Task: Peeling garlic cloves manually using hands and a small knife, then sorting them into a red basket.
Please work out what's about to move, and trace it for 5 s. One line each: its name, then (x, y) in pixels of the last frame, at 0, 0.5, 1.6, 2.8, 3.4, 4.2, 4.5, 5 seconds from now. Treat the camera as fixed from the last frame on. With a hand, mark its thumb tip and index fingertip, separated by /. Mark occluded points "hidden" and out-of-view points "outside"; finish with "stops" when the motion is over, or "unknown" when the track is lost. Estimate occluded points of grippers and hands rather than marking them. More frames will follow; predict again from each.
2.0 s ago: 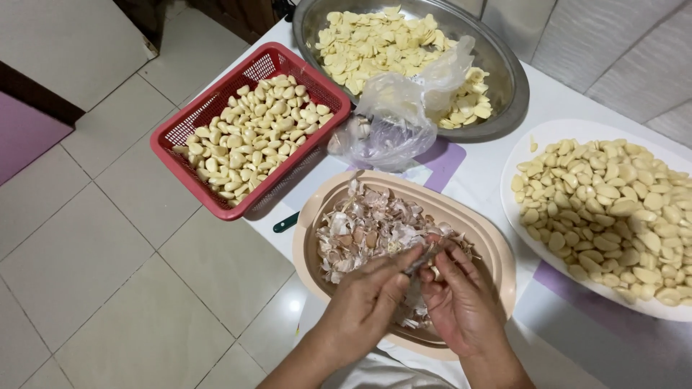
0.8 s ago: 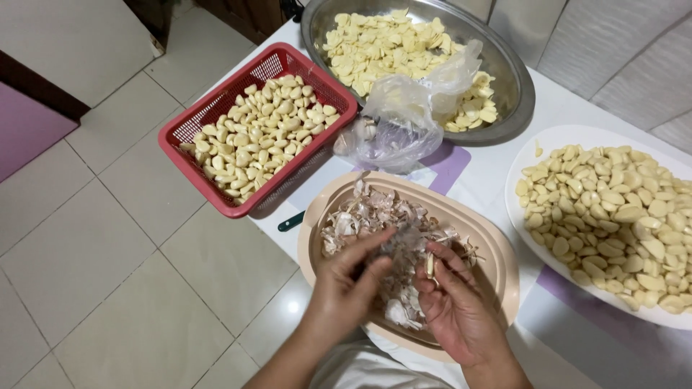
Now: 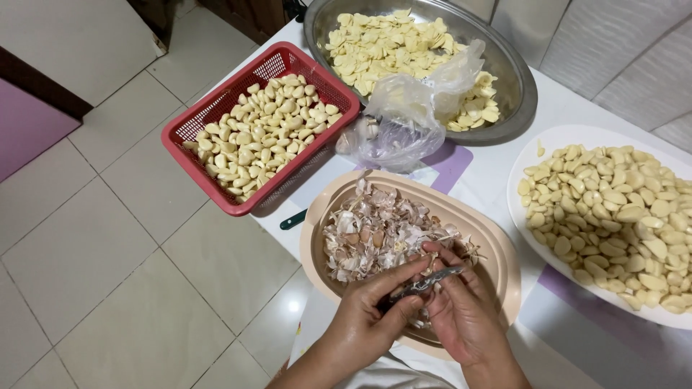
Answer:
small green-handled knife: (417, 286) (421, 283) (410, 277) (415, 291) (416, 286) (390, 256) (410, 285) (364, 261)
slim garlic clove: (430, 265) (429, 261) (427, 255) (441, 257) (433, 255) (431, 273) (429, 269) (411, 268)
left hand: (418, 306)/(426, 264) (414, 300)/(427, 268) (410, 296)/(418, 252) (401, 295)/(419, 265) (413, 300)/(409, 243) (393, 275)/(402, 240) (409, 303)/(423, 256) (364, 279)/(376, 245)
right hand: (438, 269)/(426, 247) (438, 274)/(428, 249) (440, 270)/(440, 245) (448, 262)/(438, 248) (448, 264)/(445, 243) (440, 274)/(429, 254) (442, 273)/(426, 250) (424, 269)/(418, 254)

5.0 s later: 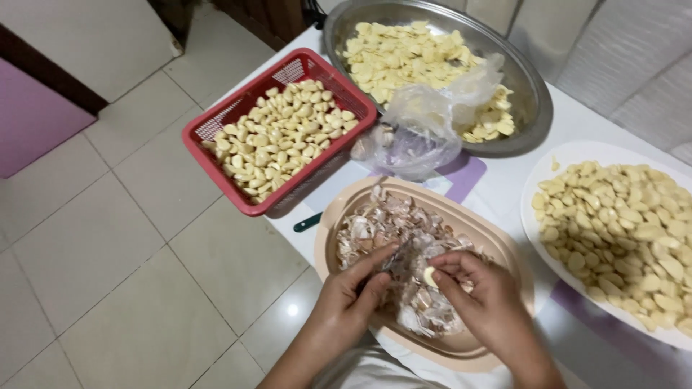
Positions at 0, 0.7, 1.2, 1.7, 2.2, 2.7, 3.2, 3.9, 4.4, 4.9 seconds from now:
small green-handled knife: (387, 265) (397, 282) (436, 274) (436, 276) (439, 280) (443, 278) (431, 272) (425, 286) (435, 287) (438, 275)
plump garlic clove: hidden (440, 228) (450, 255) (448, 253) (447, 257) (451, 257) (446, 267) stops
left hand: (387, 282)/(399, 251) (394, 302)/(405, 262) (426, 296)/(444, 253) (425, 293)/(442, 253) (429, 295)/(448, 263) (433, 295)/(448, 265) (425, 287)/(443, 263) (425, 302)/(430, 251) (431, 304)/(446, 261) (422, 295)/(442, 259)
right hand: (443, 279)/(438, 263) (449, 233)/(435, 212) (462, 266)/(450, 237) (464, 270)/(461, 239) (457, 271)/(452, 241) (456, 274)/(455, 241) (455, 274)/(450, 247) (457, 276)/(461, 255) (455, 279)/(451, 255) (451, 281)/(450, 260)

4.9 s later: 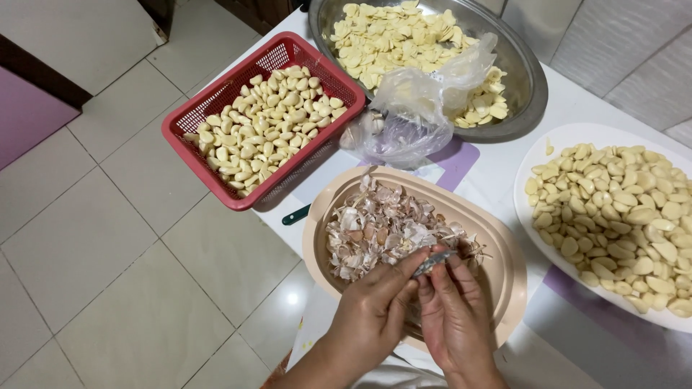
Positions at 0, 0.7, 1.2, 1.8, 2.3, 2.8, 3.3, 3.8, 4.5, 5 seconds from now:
small green-handled knife: (424, 268) (418, 272) (383, 242) (411, 283) (395, 260) (411, 277) (423, 268) (372, 236) (383, 259) (398, 260)
plump garlic clove: (436, 257) (432, 257) (433, 260) (436, 261) (435, 265) (427, 254) (426, 256) (426, 266) (422, 261) (421, 271)
left hand: (408, 290)/(427, 251) (409, 291)/(427, 254) (379, 262)/(388, 226) (409, 301)/(423, 251) (396, 276)/(411, 242) (408, 293)/(414, 243) (406, 291)/(425, 254) (378, 255)/(382, 229) (392, 278)/(395, 240) (411, 288)/(410, 276)
right hand: (439, 271)/(438, 250) (425, 281)/(433, 241) (437, 279)/(434, 242) (436, 281)/(446, 253) (437, 280)/(438, 249) (438, 269)/(435, 241) (434, 273)/(436, 250) (436, 272)/(431, 249) (435, 269)/(422, 242) (420, 287)/(422, 258)

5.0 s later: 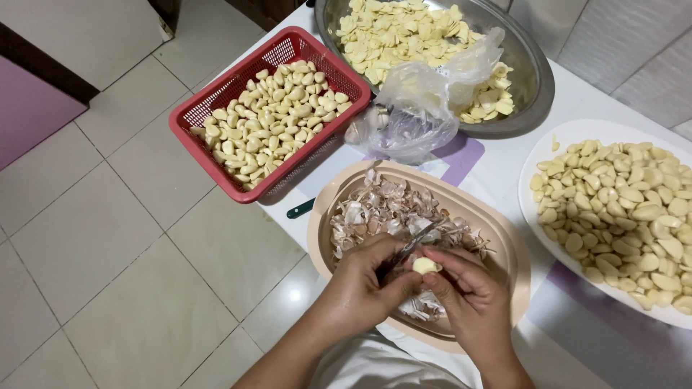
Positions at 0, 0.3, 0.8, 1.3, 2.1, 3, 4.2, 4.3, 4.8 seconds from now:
small green-handled knife: (402, 253) (396, 251) (399, 255) (394, 252) (392, 251) (428, 274) (384, 264) (381, 267) (417, 277)
plump garlic clove: (425, 265) (423, 263) (430, 266) (423, 267) (434, 264) (442, 258) hidden hidden hidden
rounded garlic clove: hidden hidden hidden hidden hidden hidden (384, 158) (411, 180) (441, 234)
left hand: (416, 281)/(415, 269) (419, 279)/(420, 263) (413, 277)/(422, 262) (410, 274)/(415, 260) (406, 279)/(411, 255) (420, 294)/(438, 250) (377, 282)/(396, 248) (377, 285)/(394, 252) (415, 294)/(422, 244)
right hand: (424, 280)/(427, 252) (441, 276)/(438, 254) (437, 273)/(435, 257) (432, 275)/(434, 261) (438, 270)/(430, 254) (443, 270)/(449, 251) (392, 165)/(373, 137) (422, 191)/(410, 160) (439, 256)/(445, 217)

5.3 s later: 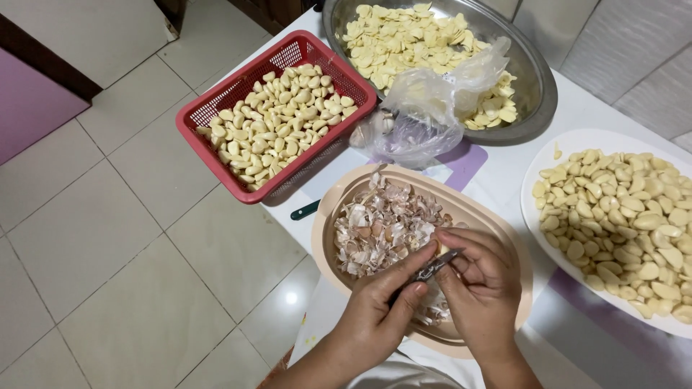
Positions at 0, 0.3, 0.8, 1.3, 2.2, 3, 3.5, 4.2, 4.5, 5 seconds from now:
small green-handled knife: (424, 273) (427, 263) (409, 270) (408, 266) (375, 263) (433, 250) (283, 115) (427, 250) (440, 257) (433, 245)
rounded garlic clove: (441, 249) (441, 251) (440, 248) (432, 245) (440, 247) (453, 258) hidden hidden hidden hidden
partial garlic bulb with stem: hidden hidden hidden hidden hidden hidden (471, 259) (454, 264) (456, 264) (443, 264)
left hand: (421, 291)/(435, 250) (416, 285)/(434, 246) (403, 265)/(422, 236) (407, 276)/(414, 232) (382, 254)/(393, 220) (449, 273)/(454, 231) (306, 141)/(286, 121) (452, 272)/(444, 255) (443, 284)/(444, 261) (430, 273)/(425, 259)
right hand: (437, 269)/(445, 239) (436, 259)/(447, 238) (442, 261)/(451, 244) (440, 261)/(445, 236) (453, 253)/(447, 233) (463, 264)/(453, 247) (484, 266)/(470, 247) (465, 268)/(450, 250) (451, 278)/(453, 241) (434, 274)/(439, 250)

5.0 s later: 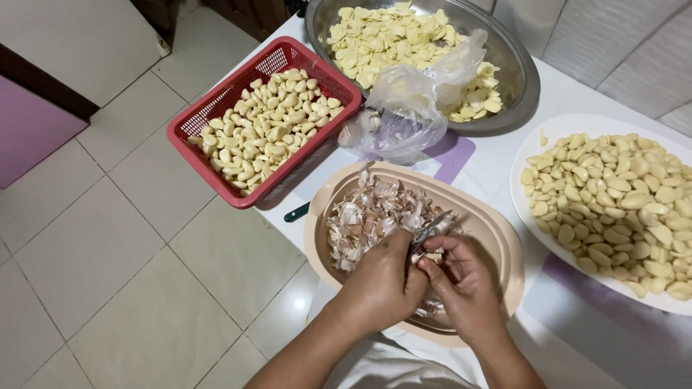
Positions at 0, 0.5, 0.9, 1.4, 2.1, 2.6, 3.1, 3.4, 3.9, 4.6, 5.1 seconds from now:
small green-handled knife: (417, 240) (383, 261) (391, 256) (375, 252) (381, 257) (391, 250) (379, 253) (370, 243) (369, 245) (398, 256) (386, 252)
partial garlic bulb with stem: (429, 258) (407, 257) (417, 256) (393, 244) (412, 257) (413, 265) (412, 256) (418, 253) (447, 241) (411, 265) (417, 269)
left hand: (416, 267)/(411, 255) (389, 260)/(402, 247) (406, 263)/(410, 262) (396, 256)/(403, 225) (405, 263)/(406, 251) (399, 261)/(398, 267) (397, 254)/(397, 260) (393, 248)/(394, 251) (380, 253)/(386, 225) (404, 283)/(397, 280) (409, 270)/(413, 258)
right hand: (422, 269)/(426, 245) (454, 266)/(440, 240) (428, 265)/(419, 249) (426, 275)/(426, 246) (415, 276)/(415, 242) (414, 267)/(409, 249) (414, 265)/(408, 241) (427, 258)/(421, 233) (453, 245)/(449, 222) (424, 282)/(417, 259) (438, 259)/(424, 251)

